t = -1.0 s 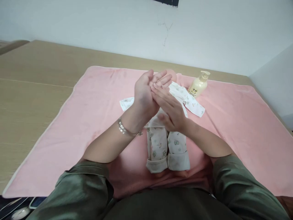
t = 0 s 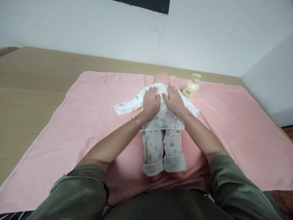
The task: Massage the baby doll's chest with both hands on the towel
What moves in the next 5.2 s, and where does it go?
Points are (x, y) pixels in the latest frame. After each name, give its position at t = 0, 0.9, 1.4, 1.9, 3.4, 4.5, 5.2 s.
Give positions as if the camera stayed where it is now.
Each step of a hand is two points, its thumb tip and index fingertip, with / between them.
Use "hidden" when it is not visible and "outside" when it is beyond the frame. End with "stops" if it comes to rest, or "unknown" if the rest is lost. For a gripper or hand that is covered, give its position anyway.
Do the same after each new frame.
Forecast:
right hand: (163, 94)/(168, 87) (163, 95)/(164, 87) (164, 94)/(166, 89) (165, 94)/(164, 91) (164, 93)/(165, 88) (161, 100)/(160, 91) (163, 99)/(159, 91)

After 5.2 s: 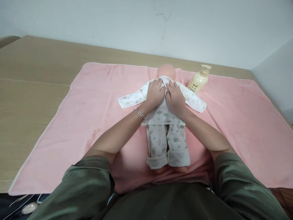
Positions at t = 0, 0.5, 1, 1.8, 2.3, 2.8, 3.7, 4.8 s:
left hand: (162, 86)/(164, 81) (166, 90)/(166, 83) (166, 90)/(165, 82) (167, 92)/(166, 85) (166, 89)/(166, 86) (164, 88)/(164, 82) (165, 89)/(165, 82) (161, 88)/(161, 81)
right hand: (168, 93)/(164, 84) (171, 88)/(170, 80) (170, 89)/(170, 80) (169, 87)/(172, 79) (169, 88)/(170, 81) (169, 88)/(168, 82) (169, 87)/(170, 80) (166, 90)/(163, 82)

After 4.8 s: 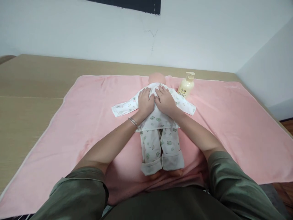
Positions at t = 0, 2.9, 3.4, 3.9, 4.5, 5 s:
left hand: (152, 94)/(152, 89) (126, 63)/(150, 43) unknown
right hand: (156, 96)/(154, 90) (129, 147)/(135, 93) unknown

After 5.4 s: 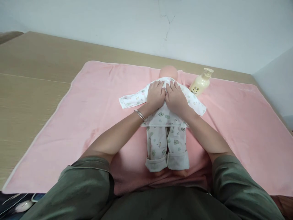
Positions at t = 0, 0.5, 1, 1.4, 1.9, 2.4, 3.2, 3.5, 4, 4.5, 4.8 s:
right hand: (167, 92)/(166, 84) (168, 93)/(172, 85) (171, 89)/(173, 83) (170, 89)/(170, 83) (169, 92)/(168, 85) (169, 90)/(170, 82) (171, 88)/(173, 82) (169, 93)/(168, 90) (171, 90)/(171, 86) (172, 88)/(171, 83) (170, 91)/(167, 84)

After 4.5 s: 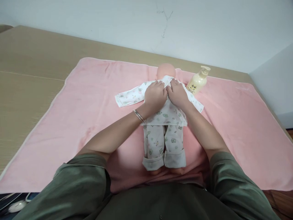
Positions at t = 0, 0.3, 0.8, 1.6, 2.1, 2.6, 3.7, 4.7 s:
right hand: (169, 86)/(168, 81) (167, 89)/(164, 82) (167, 87)/(166, 80) (166, 92)/(164, 86) (167, 90)/(168, 83) (168, 86)/(168, 84) (171, 82)/(170, 72) (172, 81)/(172, 70)

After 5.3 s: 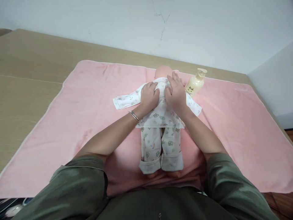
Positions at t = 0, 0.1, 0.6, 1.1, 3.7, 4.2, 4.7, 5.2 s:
left hand: (156, 89)/(159, 84) (156, 90)/(158, 84) (156, 87)/(159, 84) (184, 61)/(190, 65) unknown
right hand: (167, 87)/(163, 77) (165, 89)/(163, 80) (162, 93)/(161, 85) (199, 69)/(197, 60) unknown

